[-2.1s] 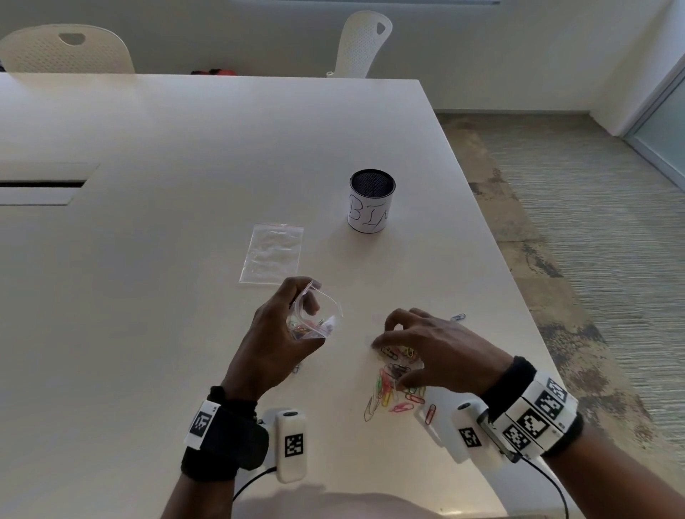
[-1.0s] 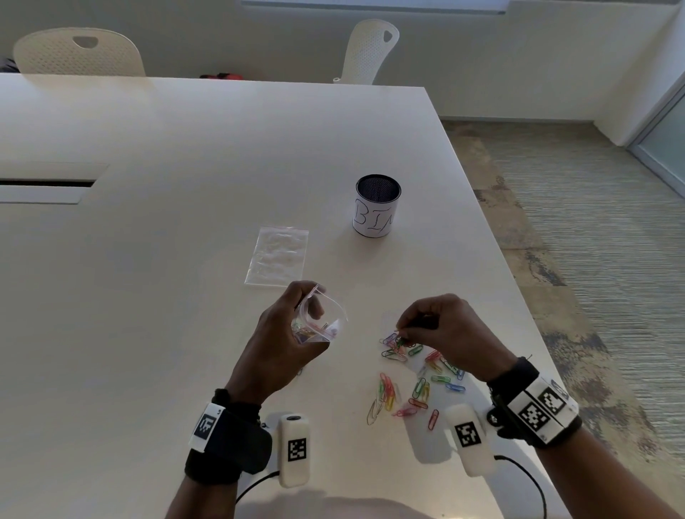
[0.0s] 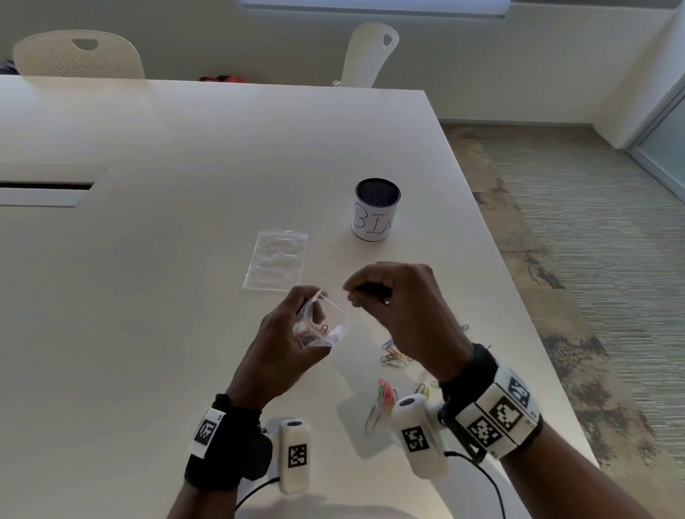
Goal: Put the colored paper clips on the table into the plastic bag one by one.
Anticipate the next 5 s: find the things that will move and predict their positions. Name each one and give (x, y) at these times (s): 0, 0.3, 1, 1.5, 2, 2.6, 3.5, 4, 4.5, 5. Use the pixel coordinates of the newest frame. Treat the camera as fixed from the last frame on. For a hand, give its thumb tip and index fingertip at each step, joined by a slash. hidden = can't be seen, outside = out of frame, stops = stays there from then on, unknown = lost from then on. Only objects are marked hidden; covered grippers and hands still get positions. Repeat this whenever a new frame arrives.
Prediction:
bunch of colored paper clips: (398, 375) (398, 375) (398, 375) (417, 369) (400, 366) (397, 373) (397, 373) (397, 373) (397, 373) (392, 361)
right hand: (354, 297)/(348, 290) (456, 314)/(446, 306) (447, 388)/(448, 346) (410, 387)/(419, 334) (405, 364)/(400, 352) (404, 336)/(402, 330) (369, 307)/(361, 302) (457, 394)/(455, 389) (396, 361)/(404, 331) (383, 371)/(382, 346)

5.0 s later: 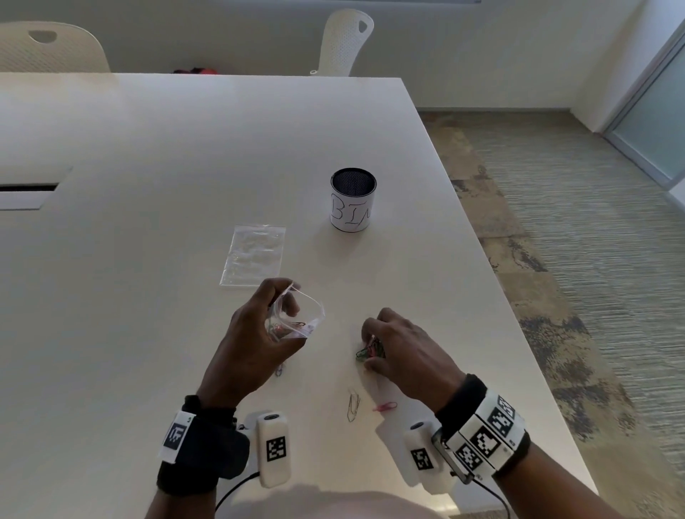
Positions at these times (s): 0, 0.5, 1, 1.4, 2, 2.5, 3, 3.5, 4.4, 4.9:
bunch of colored paper clips: (371, 351) (376, 356) (377, 345) (376, 352) (376, 352) (376, 352) (372, 365) (371, 356) (370, 345) (370, 345)
right hand: (363, 361)/(362, 336) (385, 343)/(374, 347) (383, 332)/(383, 327) (333, 299)/(336, 291) (306, 308)/(299, 306) (357, 368)/(354, 351) (368, 375)/(365, 371) (369, 360)/(364, 352) (387, 319)/(380, 312) (298, 313)/(283, 310)

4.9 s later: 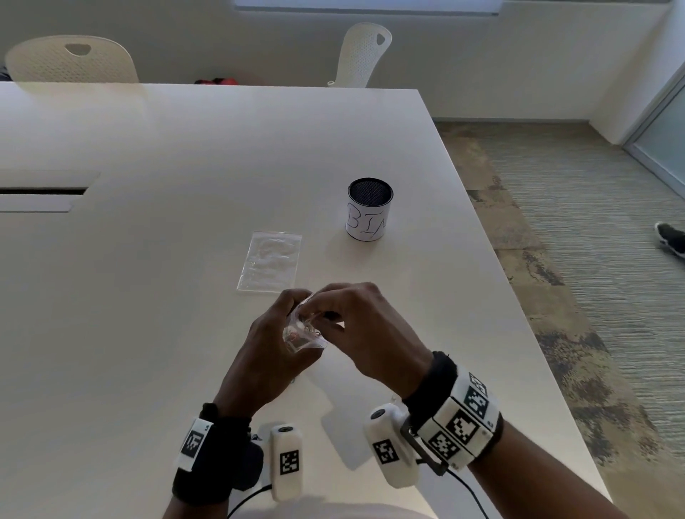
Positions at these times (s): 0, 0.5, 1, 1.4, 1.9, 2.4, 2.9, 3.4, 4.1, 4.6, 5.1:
clear zip bag with paper clips: (301, 332) (313, 327) (313, 328) (315, 327) (312, 326) (311, 328) (312, 328) (306, 329) (315, 326) stops
pink paper clip: (398, 418) (398, 418) (394, 377) (384, 373) (375, 374) (375, 374) (375, 374) (375, 374) (375, 365) (369, 338) (362, 308)
right hand: (315, 321)/(300, 317) (394, 388)/(389, 381) (395, 379)/(398, 358) (389, 369)/(393, 332) (378, 364)/(368, 348) (397, 348)/(394, 353) (374, 322)/(378, 321) (328, 312)/(316, 305) (372, 369)/(372, 347) (387, 355)/(379, 354) (369, 310)/(375, 304)

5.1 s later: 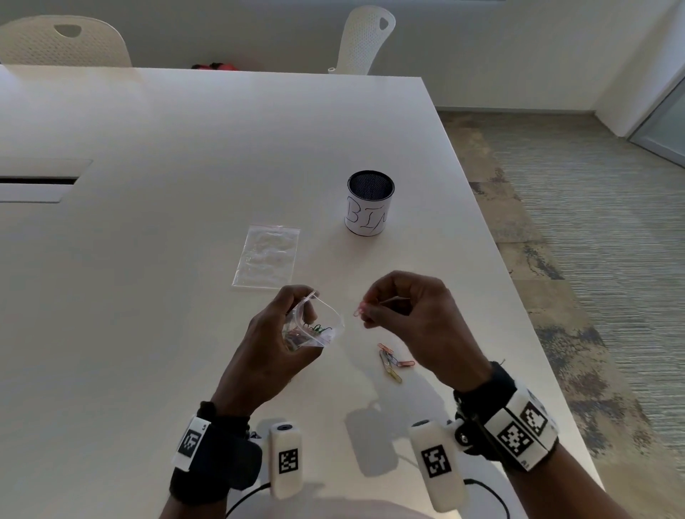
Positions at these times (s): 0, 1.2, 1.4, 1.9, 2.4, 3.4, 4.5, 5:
bunch of colored paper clips: (393, 362) (382, 362) (378, 356) (353, 319) (313, 307) hidden hidden hidden
red paper clip: (406, 364) (406, 364) (406, 364) (406, 364) (406, 364) (406, 364) (333, 312) hidden
right hand: (368, 311)/(374, 304) (390, 358)/(389, 360) (384, 353)/(389, 357) (354, 328)/(363, 333) (328, 306)/(320, 306) (389, 307)/(381, 304) (338, 317)/(334, 316) (376, 315)/(368, 315)

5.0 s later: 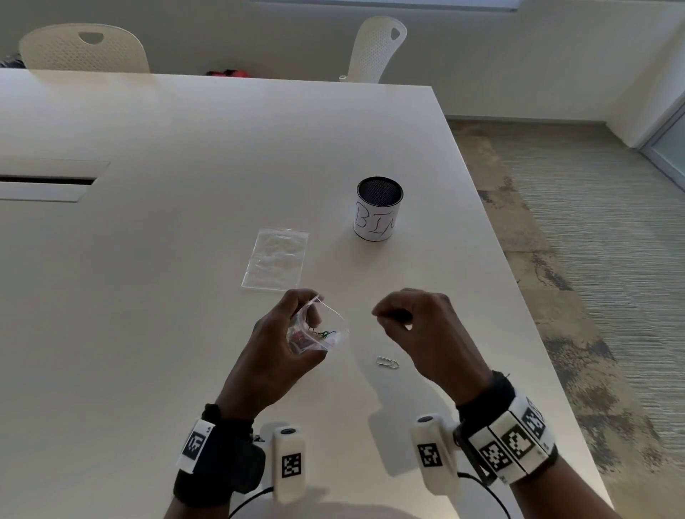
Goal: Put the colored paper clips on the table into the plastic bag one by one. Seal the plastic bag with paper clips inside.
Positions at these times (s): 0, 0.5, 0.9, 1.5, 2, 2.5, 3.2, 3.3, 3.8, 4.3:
clear zip bag with paper clips: (317, 329) (318, 329) (315, 330) (303, 332) (299, 335) (307, 335) (368, 369) stops
white paper clip: (387, 363) (380, 361) (388, 344) (309, 314) hidden hidden hidden hidden hidden hidden
left hand: (329, 344)/(322, 305) (330, 346)/(323, 307) (326, 347)/(322, 307) (320, 351)/(316, 307) (323, 347)/(309, 299) (283, 312)/(282, 310) (347, 342)/(336, 336) (366, 343)/(356, 314) (363, 328)/(362, 320) (361, 324)/(361, 321)
right hand: (382, 319)/(374, 319) (388, 356)/(381, 355) (393, 345)/(389, 345) (319, 317)/(308, 312) (311, 341)/(318, 346) (333, 319)/(335, 321) (397, 334)/(401, 334) (397, 331)/(401, 324) (383, 327)/(382, 323) (380, 324)/(378, 320)

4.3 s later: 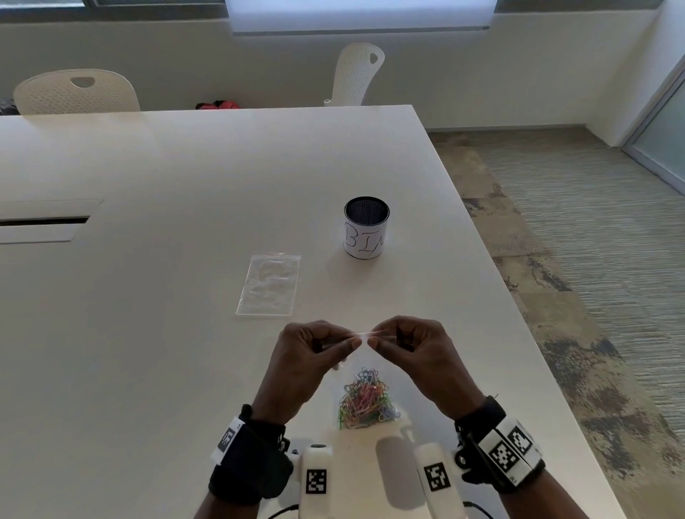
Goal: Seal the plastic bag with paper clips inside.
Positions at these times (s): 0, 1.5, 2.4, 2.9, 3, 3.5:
clear zip bag with paper clips: (365, 385) (364, 389) (365, 387) (364, 380) (363, 381) (366, 351)
left hand: (355, 344)/(356, 341) (355, 353)/(359, 346) (354, 350)/(351, 348) (338, 350)/(338, 349) (339, 345)/(337, 347) (345, 337)/(350, 331)
right hand: (374, 343)/(372, 339) (371, 351)/(370, 348) (380, 345)/(383, 346) (393, 339)/(396, 344) (389, 337)/(394, 345) (363, 396)/(353, 339)

